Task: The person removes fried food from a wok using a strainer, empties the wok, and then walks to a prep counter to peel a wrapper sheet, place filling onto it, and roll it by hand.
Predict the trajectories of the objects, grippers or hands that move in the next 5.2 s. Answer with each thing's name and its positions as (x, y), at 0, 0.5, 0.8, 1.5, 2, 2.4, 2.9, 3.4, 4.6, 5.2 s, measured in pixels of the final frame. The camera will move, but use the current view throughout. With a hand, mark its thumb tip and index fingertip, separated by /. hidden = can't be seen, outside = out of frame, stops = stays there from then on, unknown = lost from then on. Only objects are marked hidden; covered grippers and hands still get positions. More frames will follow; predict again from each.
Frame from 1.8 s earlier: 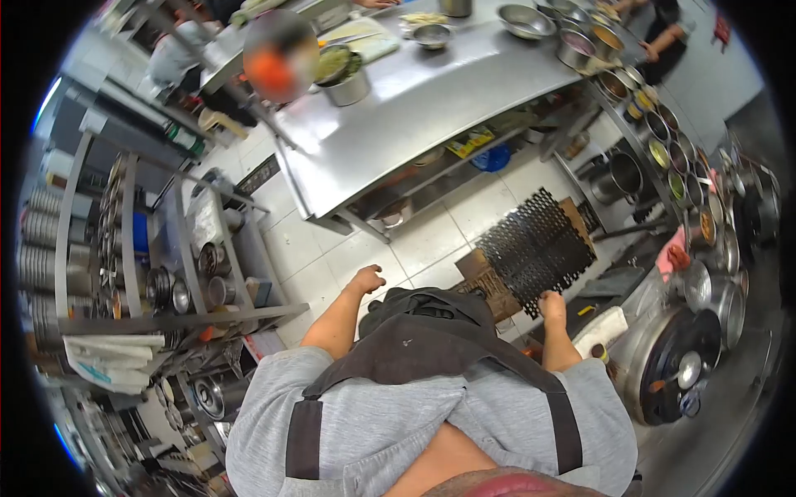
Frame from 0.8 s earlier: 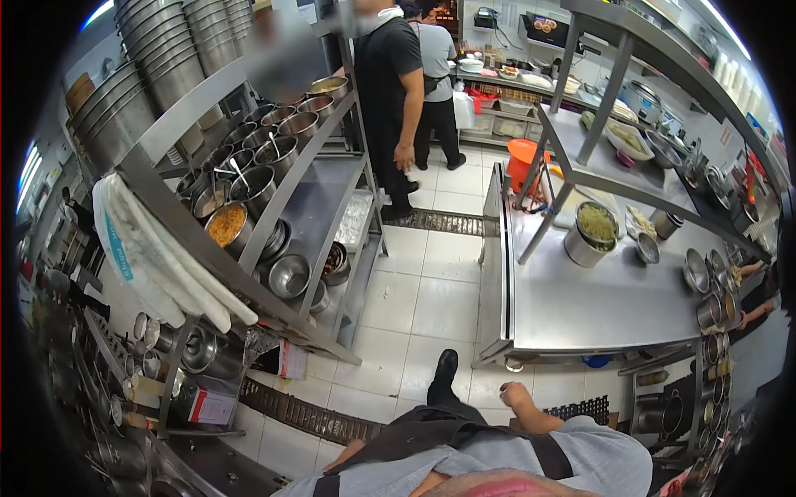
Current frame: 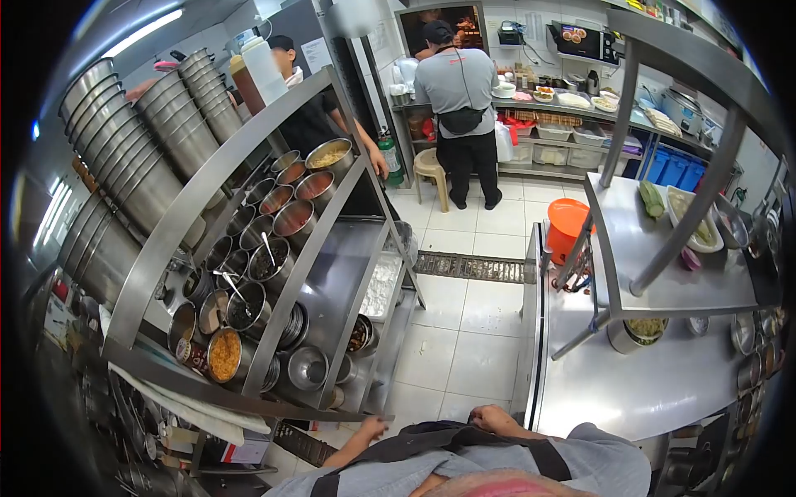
left hand: (386, 429)/(383, 423) (378, 387)/(379, 386) (395, 345)/(393, 342) (401, 291)/(398, 292) (419, 265)/(417, 267) (430, 219)/(428, 221) (447, 198)/(446, 199) (443, 193)/(440, 195) (482, 156)/(480, 156) (504, 157)/(504, 158)
right hand: (475, 420)/(473, 414) (486, 376)/(485, 372) (492, 353)/(491, 350) (505, 264)/(503, 264) (495, 232)/(494, 233) (513, 200)/(513, 202) (512, 217)/(512, 220) (538, 166)/(538, 168) (538, 133)/(536, 135) (540, 123)/(539, 125)

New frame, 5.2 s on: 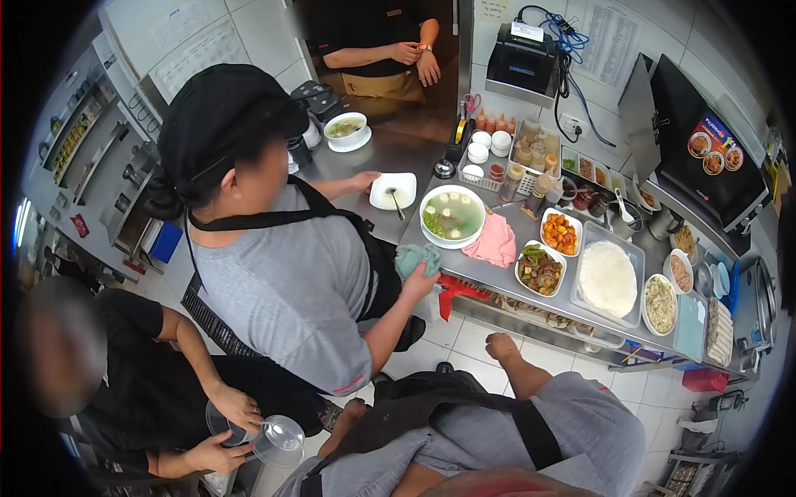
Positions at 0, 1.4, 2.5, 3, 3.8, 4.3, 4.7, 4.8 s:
left hand: (367, 410)/(369, 408) (363, 416)/(363, 418) (314, 422)/(312, 428) (296, 401)/(298, 399) (191, 320)/(192, 320) (193, 346)/(194, 349) (182, 327)/(183, 328) (175, 323)/(177, 324)
right hand: (490, 347)/(489, 345) (500, 361)/(499, 359) (420, 380)/(423, 375) (389, 382)/(396, 378) (273, 330)/(278, 329) (230, 248)/(233, 249) (205, 246)/(207, 246) (191, 246)/(194, 247)

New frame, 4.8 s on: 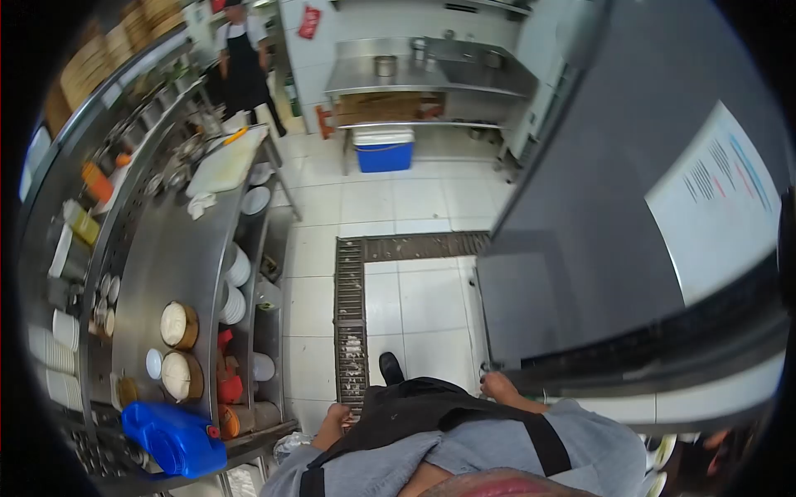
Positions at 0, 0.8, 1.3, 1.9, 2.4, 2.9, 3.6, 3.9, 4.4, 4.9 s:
left hand: (351, 410)/(352, 413) (314, 252)/(314, 255) (305, 228)/(304, 230) (293, 127)/(292, 130) (277, 115)/(276, 118) (249, 130)/(249, 131) (226, 130)/(227, 132) (226, 127)/(226, 130) (212, 114)/(213, 114) (244, 85)/(245, 86)
right hand: (485, 383)/(484, 379) (472, 259)/(476, 261) (395, 148)/(394, 149) (357, 115)/(357, 118) (306, 79)/(304, 81) (300, 84)/(301, 85) (272, 82)/(273, 83) (255, 75)/(255, 76) (265, 69)/(266, 71) (275, 71)/(276, 73)

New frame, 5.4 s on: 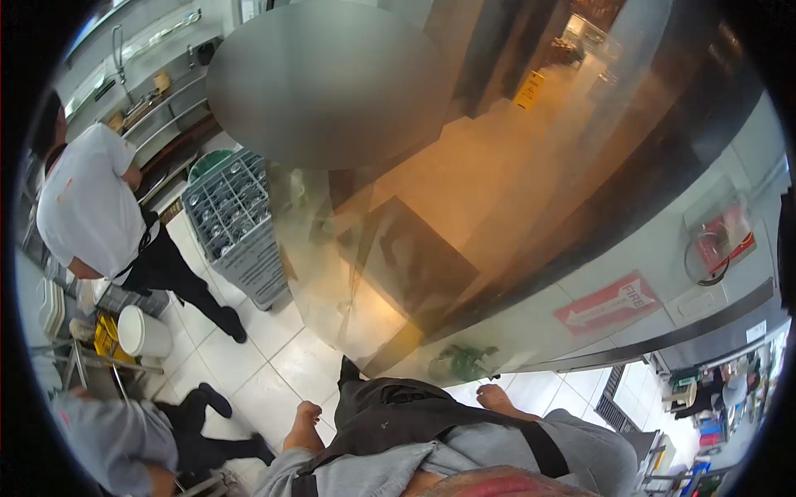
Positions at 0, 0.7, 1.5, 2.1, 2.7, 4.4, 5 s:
left hand: (320, 410)/(319, 414) (309, 340)/(312, 340) (446, 375)/(445, 374) (521, 394)/(518, 394) (633, 380)/(631, 378) (675, 358)/(675, 357) (689, 379)/(688, 378)
right hand: (479, 397)/(479, 396) (451, 401)/(452, 398) (497, 455)/(496, 453) outside (595, 454)/(591, 454) (671, 431)/(669, 432) (686, 435)/(685, 435)

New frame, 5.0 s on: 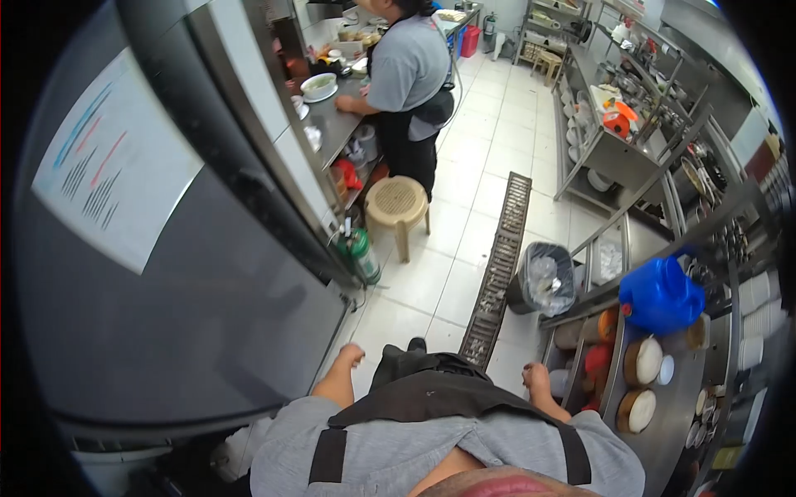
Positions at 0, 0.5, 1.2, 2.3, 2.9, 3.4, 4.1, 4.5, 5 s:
left hand: (364, 356)/(361, 359) (413, 237)/(408, 239) (454, 166)/(452, 168) (477, 104)/(475, 107) (467, 60)/(466, 63) (473, 61)/(473, 62) (463, 53)/(462, 55) (468, 46)/(468, 48) (468, 31)/(465, 34)
right hand: (528, 372)/(527, 368) (550, 323)/(549, 325) (542, 154)/(540, 155) (545, 92)/(543, 94) (537, 68)/(536, 70) (537, 59)/(537, 61) (504, 36)/(502, 37) (500, 34)/(499, 36) (482, 33)/(481, 34)

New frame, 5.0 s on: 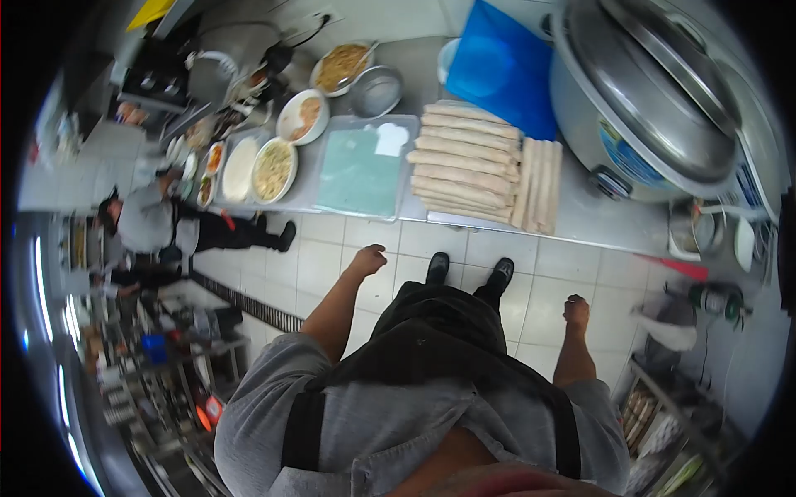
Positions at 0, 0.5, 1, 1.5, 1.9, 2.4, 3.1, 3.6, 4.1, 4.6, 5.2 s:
thin round white wrapper sheet: (240, 169) (240, 169) (240, 169) (240, 169) (240, 169) (240, 169) (237, 173) (240, 175) (240, 172) (242, 171) (240, 149)
left hand: (383, 262)/(384, 252) (363, 364)/(363, 364) (351, 381)/(349, 375) (344, 376)/(344, 371) (313, 358)/(314, 356) (336, 359)/(334, 357) (297, 338)/(299, 338) (263, 291)/(263, 290) (222, 183)/(219, 189) (227, 189)/(223, 190) (228, 192)/(225, 191)
right hand: (569, 304)/(568, 299) (510, 285)/(508, 280) (472, 325)/(473, 322) (330, 281)/(332, 276) (227, 200)/(226, 197) (236, 189)/(234, 186) (225, 165)/(228, 163) (230, 170)/(232, 169) (228, 163)/(231, 161) (229, 164)/(233, 157) (225, 118)/(229, 114)

